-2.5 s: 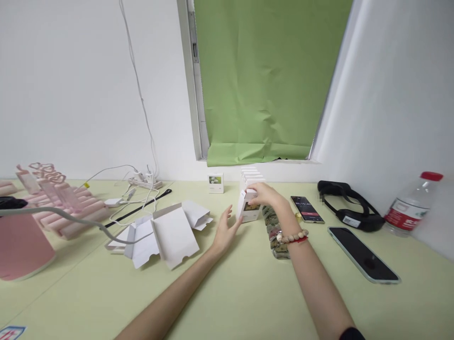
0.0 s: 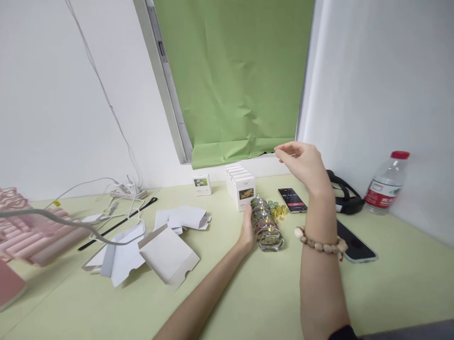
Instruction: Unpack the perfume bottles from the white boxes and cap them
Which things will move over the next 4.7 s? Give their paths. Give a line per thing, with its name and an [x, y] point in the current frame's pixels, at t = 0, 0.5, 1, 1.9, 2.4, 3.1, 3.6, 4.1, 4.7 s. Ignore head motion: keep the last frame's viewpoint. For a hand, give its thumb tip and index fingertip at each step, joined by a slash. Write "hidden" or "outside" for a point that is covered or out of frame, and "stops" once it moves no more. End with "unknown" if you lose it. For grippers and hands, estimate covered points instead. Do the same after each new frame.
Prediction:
row of glass perfume bottles: hidden hidden [275, 224] [274, 212] [269, 202] stops
right hand: [278, 150]/[276, 152] [281, 148]/[277, 150] [288, 148]/[285, 150] [290, 148]/[287, 151] [296, 148]/[292, 151] [288, 151]/[286, 155] [272, 157]/[271, 160] [270, 159]/[269, 160] [268, 187]/[273, 186]

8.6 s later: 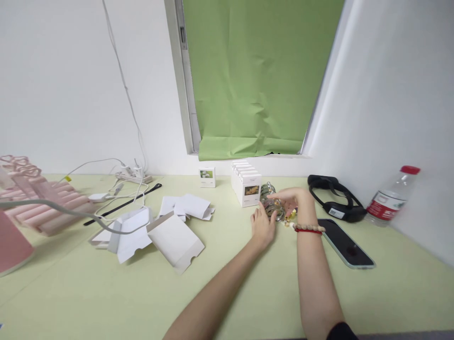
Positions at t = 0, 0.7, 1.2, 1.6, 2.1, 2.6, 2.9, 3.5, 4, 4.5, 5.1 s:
white box with green picture: [207, 177] [207, 177] [207, 177] [207, 177] [205, 176] [207, 175] [210, 184] [229, 232] [223, 234] [233, 241] [230, 240]
left hand: [274, 211]/[261, 202] [276, 212]/[261, 202] [278, 212]/[260, 201] [244, 188]/[237, 179] [209, 181]/[203, 172] [212, 177]/[204, 169] [216, 183]/[204, 172] [240, 233]/[224, 207] [238, 240]/[213, 216] [239, 241]/[233, 225] [242, 247]/[224, 221]
right hand: [264, 197]/[267, 206] [267, 189]/[272, 203] [271, 180]/[278, 196] [288, 153]/[284, 154] [309, 140]/[300, 141] [302, 141]/[293, 142] [304, 144]/[295, 143] [225, 200]/[225, 205] [220, 232]/[223, 227] [245, 241]/[237, 230] [247, 241]/[243, 235]

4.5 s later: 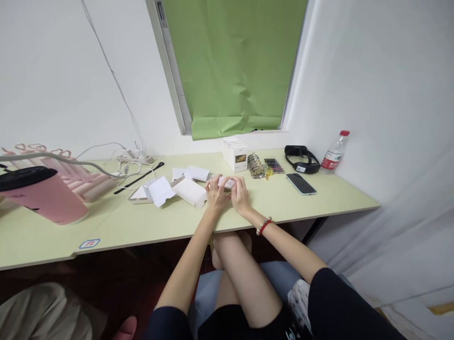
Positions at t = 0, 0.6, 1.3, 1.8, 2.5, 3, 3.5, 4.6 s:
left hand: [231, 186]/[226, 176] [233, 190]/[220, 174] [230, 190]/[217, 175] [228, 191]/[219, 175] [228, 189]/[212, 175] [231, 189]/[217, 174] [230, 187]/[222, 182] [227, 190]/[225, 184]
right hand: [235, 183]/[229, 179] [236, 184]/[234, 181] [230, 188]/[233, 183] [227, 189]/[231, 181] [227, 188]/[235, 178] [228, 188]/[233, 181] [226, 192]/[227, 184] [225, 194]/[229, 195]

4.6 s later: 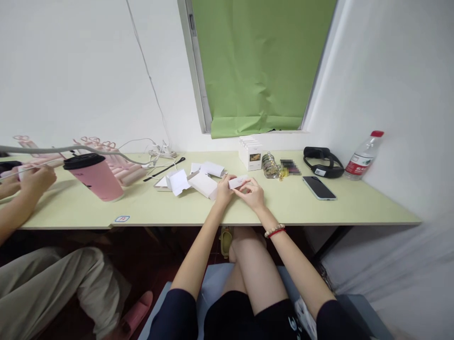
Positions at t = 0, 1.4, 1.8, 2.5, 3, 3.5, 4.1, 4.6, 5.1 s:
right hand: [235, 189]/[239, 190] [240, 184]/[251, 173] [251, 182]/[249, 179] [242, 186]/[239, 181] [245, 185]/[244, 174] [240, 189]/[237, 178] [243, 183]/[244, 181] [242, 186]/[242, 186] [250, 179]/[251, 179]

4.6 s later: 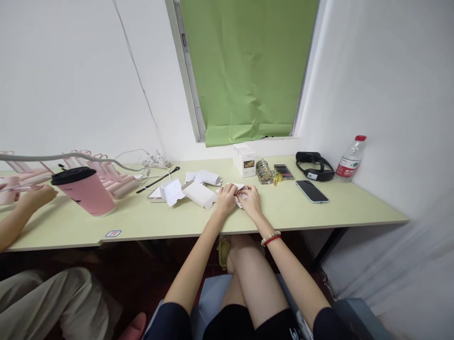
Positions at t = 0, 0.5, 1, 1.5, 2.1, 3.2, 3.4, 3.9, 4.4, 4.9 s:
white box with green picture: [238, 194] [237, 192] [238, 193] [237, 192] [232, 186] [229, 183] stops
glass perfume bottle: hidden [240, 188] [242, 189] [253, 193] [250, 192] [240, 191] stops
left hand: [234, 194]/[237, 194] [231, 192]/[234, 191] [230, 194]/[235, 192] [232, 195]/[235, 193] [242, 198]/[240, 188] stops
right hand: [238, 194]/[238, 194] [245, 186]/[246, 186] [255, 185]/[253, 184] [267, 186]/[262, 183] [258, 184]/[253, 182] [240, 187]/[243, 184] stops

